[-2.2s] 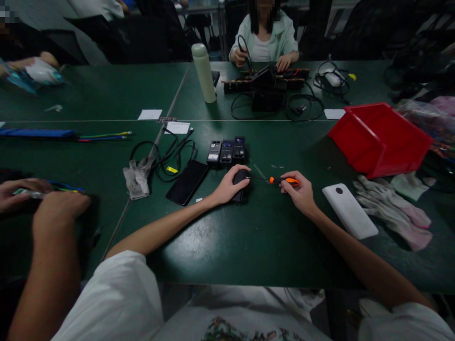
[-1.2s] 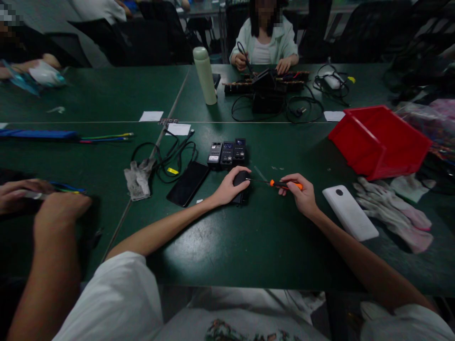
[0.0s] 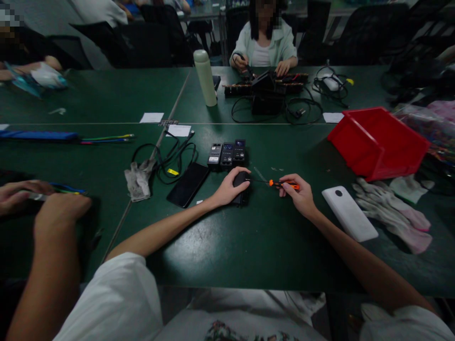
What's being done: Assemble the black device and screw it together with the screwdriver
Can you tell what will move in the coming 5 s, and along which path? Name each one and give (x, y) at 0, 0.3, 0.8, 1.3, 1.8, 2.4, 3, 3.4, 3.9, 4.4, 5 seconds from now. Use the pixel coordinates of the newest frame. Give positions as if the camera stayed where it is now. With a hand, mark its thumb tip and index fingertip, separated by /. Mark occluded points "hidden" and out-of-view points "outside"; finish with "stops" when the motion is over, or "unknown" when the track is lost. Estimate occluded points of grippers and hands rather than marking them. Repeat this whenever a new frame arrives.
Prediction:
right hand: (283, 184)/(281, 180) (281, 185)/(279, 182) (282, 187)/(281, 181) (281, 185)/(279, 183) (279, 189)/(280, 185) (285, 182)/(283, 180) (274, 192)/(273, 189) (282, 184)/(280, 183) (279, 188)/(278, 186) (277, 191)/(278, 186) (279, 187)/(277, 185)

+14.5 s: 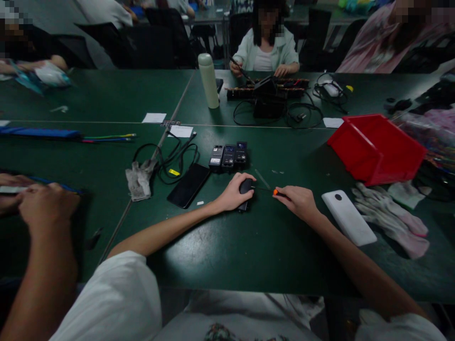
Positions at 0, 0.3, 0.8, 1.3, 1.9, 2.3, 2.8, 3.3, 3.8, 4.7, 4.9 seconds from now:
left hand: (253, 191)/(256, 182) (252, 191)/(256, 181) (252, 192)/(256, 182) (252, 191)/(256, 181) (252, 191)/(256, 181) (252, 192)/(256, 182) (252, 192)/(256, 182) (252, 192)/(256, 181) (252, 192)/(256, 181) (255, 203)/(256, 182) (255, 210)/(255, 183)
right hand: (277, 198)/(276, 193) (276, 199)/(274, 193) (276, 199)/(275, 193) (275, 200)/(273, 195) (276, 198)/(275, 194) (275, 198)/(274, 196) (274, 200)/(273, 194) (274, 199)/(272, 197) (273, 199)/(272, 197) (272, 196)/(274, 189) (270, 200)/(266, 190)

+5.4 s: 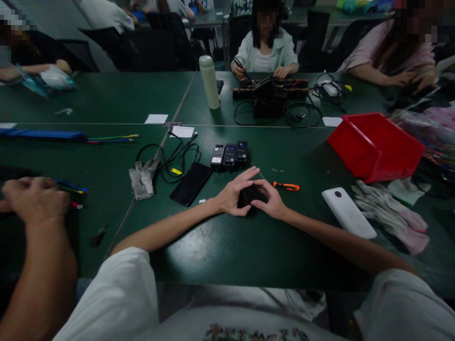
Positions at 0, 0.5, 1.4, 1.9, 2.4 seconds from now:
black device: (250, 196) (249, 191) (249, 188) (248, 183) (247, 181)
left hand: (252, 211)/(256, 183) (254, 208)/(253, 174) (255, 203)/(254, 175) (254, 189)/(249, 170) (254, 193)/(252, 169)
right hand: (250, 203)/(250, 184) (247, 202)/(253, 183) (222, 234)/(212, 226) (240, 144)/(231, 139) (260, 148)/(250, 145)

